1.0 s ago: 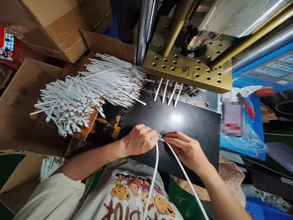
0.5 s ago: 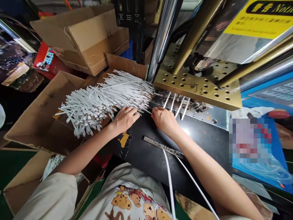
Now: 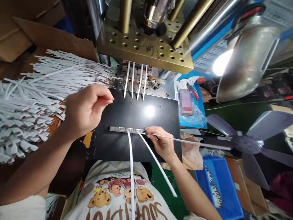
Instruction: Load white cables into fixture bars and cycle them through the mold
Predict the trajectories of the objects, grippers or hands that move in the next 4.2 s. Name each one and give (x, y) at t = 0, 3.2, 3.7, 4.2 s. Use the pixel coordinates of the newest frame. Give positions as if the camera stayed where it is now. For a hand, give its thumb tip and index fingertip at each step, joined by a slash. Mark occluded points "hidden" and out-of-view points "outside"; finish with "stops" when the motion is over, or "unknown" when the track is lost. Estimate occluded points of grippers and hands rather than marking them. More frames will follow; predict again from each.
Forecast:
metal fixture bar: (130, 130) (134, 75) hidden hidden
bunch of white cables: hidden (131, 101) (136, 83) (133, 83)
left hand: (106, 94)/(109, 97) (116, 74)/(120, 71) (129, 60)/(129, 52) (126, 63)/(128, 60)
right hand: (149, 133)/(146, 134) (147, 79)/(143, 75) (153, 59)/(151, 57) (145, 64)/(140, 60)

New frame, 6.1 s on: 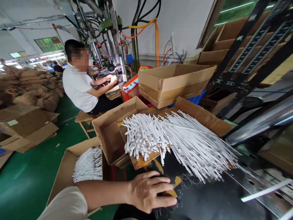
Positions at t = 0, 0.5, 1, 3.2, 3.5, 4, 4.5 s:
bunch of white cables: outside outside outside outside (161, 137) (142, 131) hidden
left hand: (164, 208)/(174, 202) (165, 210)/(175, 202) (155, 196)/(175, 202) outside (172, 145)/(166, 151) (151, 127)/(146, 119) outside

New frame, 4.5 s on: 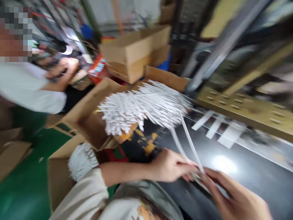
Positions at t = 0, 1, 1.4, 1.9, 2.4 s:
metal fixture bar: (197, 178) (195, 172) stops
flat white cable: (179, 144) (191, 200) (193, 197) stops
left hand: (203, 174)/(199, 170) (192, 171)/(190, 169) (152, 120)/(153, 123) (170, 129)/(171, 132) (153, 109)/(164, 99)

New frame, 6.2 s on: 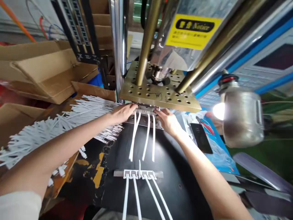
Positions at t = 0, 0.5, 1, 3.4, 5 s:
metal fixture bar: (138, 174) (138, 174) (138, 174) (138, 174) (147, 178)
bunch of white cables: (144, 197) (144, 197) (144, 197) (144, 197) outside
flat white cable: (135, 134) (138, 117) (138, 118) (139, 121) (139, 121)
flat white cable: (147, 137) (146, 120) (147, 120) (147, 123) (147, 123)
flat white cable: (154, 138) (150, 121) (150, 122) stops
flat white cable: (134, 131) (136, 119) (135, 118) (136, 121) (136, 121)
right hand: (157, 116)/(153, 113) (161, 102)/(159, 100) (154, 104)/(150, 100) (183, 212)/(171, 192) (168, 192)/(160, 182)

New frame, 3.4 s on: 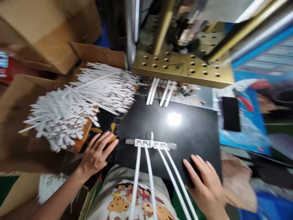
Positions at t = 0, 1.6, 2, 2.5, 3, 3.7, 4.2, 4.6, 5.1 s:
metal fixture bar: (151, 144) (160, 148) (145, 147) (151, 151) (151, 151) (148, 152) (162, 165) (161, 150) (160, 149)
bunch of white cables: (158, 180) (165, 189) (143, 122) (35, 104) hidden hidden hidden hidden hidden
flat white cable: hidden hidden hidden hidden (165, 127) (192, 201) (207, 205) stops
flat white cable: hidden hidden hidden hidden hidden hidden (75, 108) (157, 124) (146, 193)
flat white cable: hidden hidden hidden hidden (134, 99) (134, 99) (139, 97) (151, 122) (218, 153)
left hand: (107, 151)/(118, 141) (152, 156)/(158, 155) (149, 137)/(149, 136) (59, 108)/(47, 110) (116, 111)/(116, 116) (115, 114)/(113, 117) (81, 100)/(73, 90) (145, 149)/(150, 150) (148, 150)/(153, 150)
right hand: (194, 177)/(186, 162) (184, 163)/(177, 154) (152, 139)/(147, 144) (130, 99)/(128, 101) (184, 141)/(180, 139) (162, 153)/(159, 154) (158, 100)/(157, 101) (179, 132)/(177, 135) (172, 155)/(167, 154)

